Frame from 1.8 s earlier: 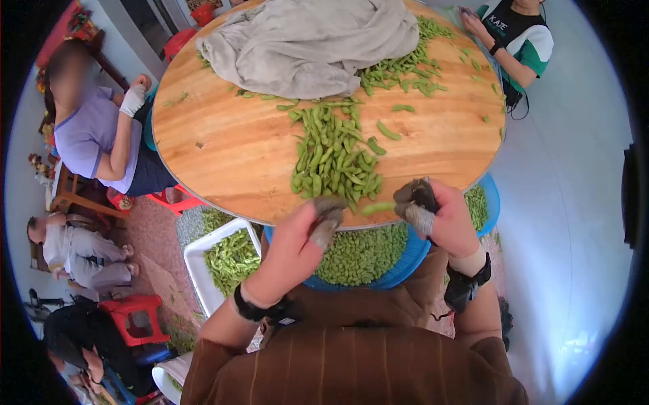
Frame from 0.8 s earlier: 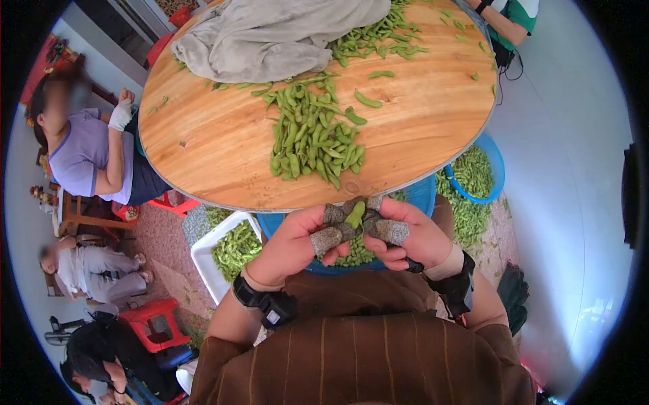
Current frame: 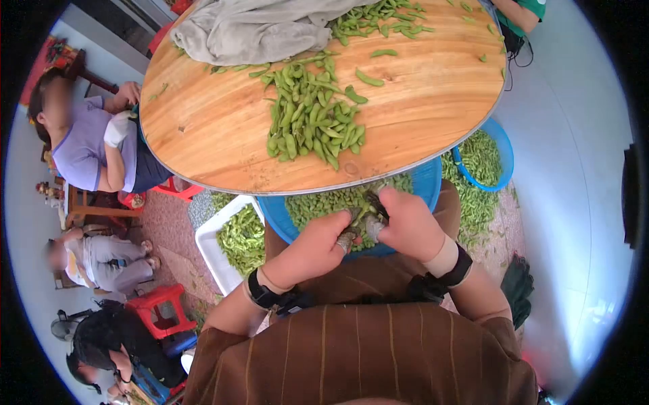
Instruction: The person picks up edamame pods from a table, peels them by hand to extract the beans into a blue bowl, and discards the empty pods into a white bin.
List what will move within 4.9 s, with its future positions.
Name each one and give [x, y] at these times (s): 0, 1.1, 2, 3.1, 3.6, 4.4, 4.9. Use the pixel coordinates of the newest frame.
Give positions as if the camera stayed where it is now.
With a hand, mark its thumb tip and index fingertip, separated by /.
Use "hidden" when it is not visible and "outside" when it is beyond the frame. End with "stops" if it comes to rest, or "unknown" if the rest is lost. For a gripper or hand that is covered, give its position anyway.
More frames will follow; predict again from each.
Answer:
small black peeling tool: [376, 206] [359, 213] [371, 199] [365, 215] [365, 216] [368, 220] [365, 221]
green edamame pod: [360, 215] [258, 215] hidden hidden hidden hidden hidden
green edamame pod: hidden hidden [347, 208] [346, 207] [342, 214] [350, 241] [265, 238]
left hand: [350, 230]/[356, 232] [262, 220]/[256, 215] [339, 222]/[329, 209] [340, 225]/[345, 222] [330, 208]/[338, 221] [348, 246]/[342, 219] [260, 240]/[259, 233]
right hand: [374, 221]/[379, 202] [347, 229]/[360, 214] [356, 213]/[359, 203] [362, 215]/[351, 215] [364, 218]/[351, 212] [356, 237]/[359, 233] [361, 229]/[363, 221]

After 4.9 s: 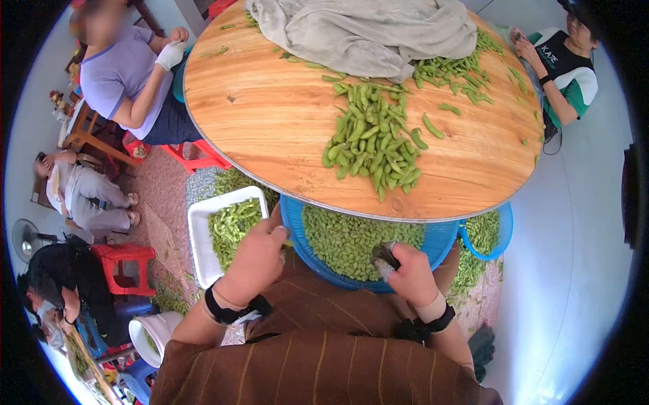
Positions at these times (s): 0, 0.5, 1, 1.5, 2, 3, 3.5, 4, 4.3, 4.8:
small black peeling tool: [387, 256] [391, 264] [397, 233] [415, 208] [429, 214] [398, 263] [379, 280] [365, 230] [393, 253] [401, 260]
green edamame pod: hidden hidden [365, 196] [391, 202] [405, 205] [382, 252] [363, 277] [265, 245] hidden hidden
left hand: [281, 243]/[283, 236] [322, 163]/[323, 149] [345, 210]/[346, 196] [374, 209]/[387, 194] [382, 222]/[392, 221] [366, 244]/[370, 255] [362, 277]/[360, 286] [270, 245]/[261, 235] [353, 262]/[359, 253] [366, 257]/[372, 252]
right hand: [381, 262]/[386, 255] [386, 272]/[393, 265] [383, 240]/[390, 226] [400, 211]/[397, 204] [414, 226]/[407, 216] [386, 269]/[382, 248] [372, 292]/[383, 281] [367, 243]/[372, 233] [385, 268]/[388, 253] [396, 269]/[390, 250]

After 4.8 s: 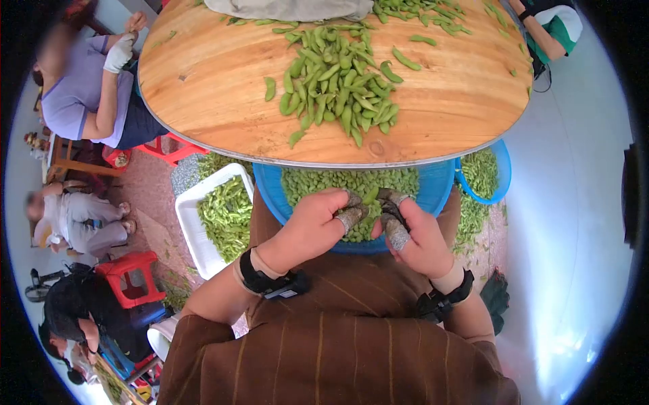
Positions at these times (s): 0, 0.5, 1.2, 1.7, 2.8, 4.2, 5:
small black peeling tool: [392, 214] [395, 226] [392, 215] [387, 223] [387, 218] [387, 215] [395, 235]
green edamame pod: [370, 196] [377, 213] [368, 196] [368, 223] [368, 248] hidden hidden
green edamame pod: hidden [362, 245] [360, 229] [352, 252] [344, 264] [353, 192] [369, 205]
left hand: [351, 215]/[358, 209] [364, 228]/[373, 223] [352, 195]/[359, 200] [346, 226]/[353, 224] [347, 241]/[357, 246] [353, 214]/[359, 202] [348, 221]/[346, 214]
right hand: [388, 225]/[377, 203] [398, 229]/[378, 212] [389, 222]/[379, 213] [382, 233]/[391, 219] [373, 241]/[373, 229] [386, 227]/[372, 212] [386, 223]/[371, 219]

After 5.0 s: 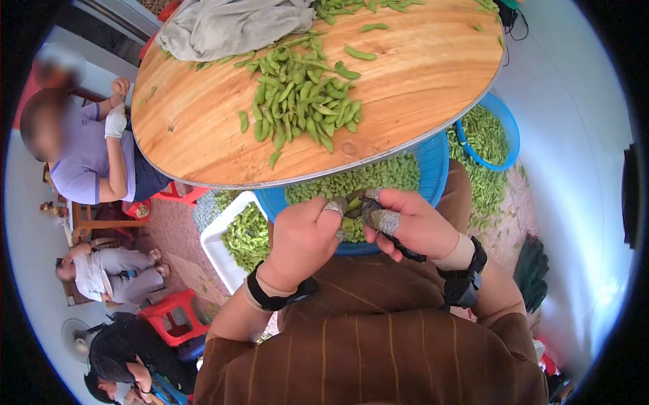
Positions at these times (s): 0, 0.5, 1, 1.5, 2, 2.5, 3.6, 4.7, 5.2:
small black peeling tool: [383, 228] [388, 228] [389, 201] [380, 213] [389, 211] [390, 202] [365, 215] stops
green edamame pod: [353, 205] [355, 214] [345, 213] [359, 225] [339, 201] hidden hidden hidden hidden
green edamame pod: hidden [319, 201] [327, 213] [325, 217] [303, 204] hidden hidden [345, 201] [348, 206]
left hand: [339, 224]/[333, 218] [334, 212]/[345, 217] [337, 222]/[345, 205] [346, 226]/[345, 209] [329, 205]/[329, 192] [339, 224]/[350, 201] [218, 242]/[209, 234] [328, 212]/[330, 203] [336, 218]/[342, 213]
right hand: [371, 218]/[357, 218] [381, 223]/[365, 222] [388, 214]/[392, 202] [365, 236]/[371, 221] [369, 233]/[368, 217] [370, 222]/[373, 211] [358, 230]/[365, 221] [366, 224]/[346, 201] [367, 225]/[348, 213]

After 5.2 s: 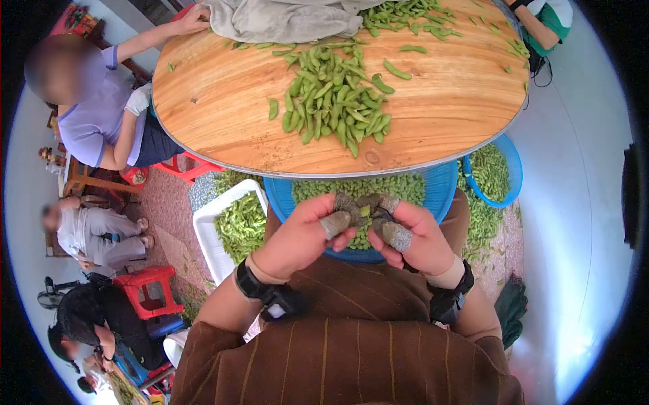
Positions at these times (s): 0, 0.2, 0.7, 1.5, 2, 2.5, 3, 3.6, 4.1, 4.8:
small black peeling tool: [382, 220] [382, 219] [382, 218] [379, 226] [384, 206] [384, 208] [369, 226] [369, 233] [374, 217] [381, 214]
green edamame pod: [306, 136] [306, 136] [306, 136] [277, 141] hidden hidden hidden [351, 229] [357, 214] [355, 223]
left hand: [351, 220]/[356, 216] [344, 208]/[352, 211] [325, 226]/[321, 218] [273, 158]/[270, 144] [322, 209]/[328, 191] [333, 204]/[344, 196] [320, 231]/[329, 192] [337, 227]/[352, 200] [342, 221]/[355, 201] [345, 214]/[366, 199]
right hand: [378, 232]/[363, 218] [380, 231]/[375, 208] [378, 225]/[388, 217] [377, 238]/[383, 230] [365, 214]/[368, 200] [375, 218]/[369, 204] [365, 241]/[348, 217] [369, 245]/[350, 229] [371, 225]/[358, 217] [368, 233]/[362, 222]

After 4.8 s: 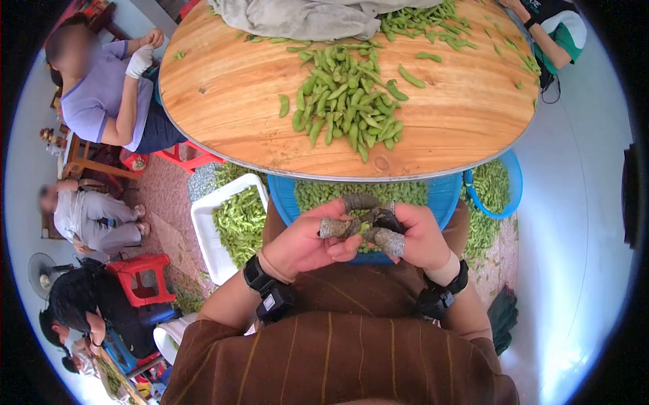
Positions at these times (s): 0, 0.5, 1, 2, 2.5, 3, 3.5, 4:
small black peeling tool: [387, 221] [366, 237] [382, 219] [393, 219] [396, 223] [401, 227] [401, 224] [393, 215]
green edamame pod: [363, 229] [348, 231] hidden hidden hidden hidden hidden hidden
green edamame pod: [284, 105] [284, 105] [284, 105] [365, 231] [374, 213] [385, 217] [377, 211] [363, 218]
left hand: [352, 219]/[373, 205] [350, 228]/[361, 219] [237, 186]/[242, 171] [354, 237]/[354, 225] [357, 224]/[365, 214] [377, 227]/[373, 227] [368, 226]/[365, 224] [347, 232]/[362, 231]
right hand: [373, 239]/[368, 227] [366, 248]/[375, 236] [380, 225]/[387, 219] [379, 230]/[382, 222] [390, 236]/[380, 207] [399, 228]/[382, 213] [397, 229]/[383, 217] [394, 227]/[398, 214]

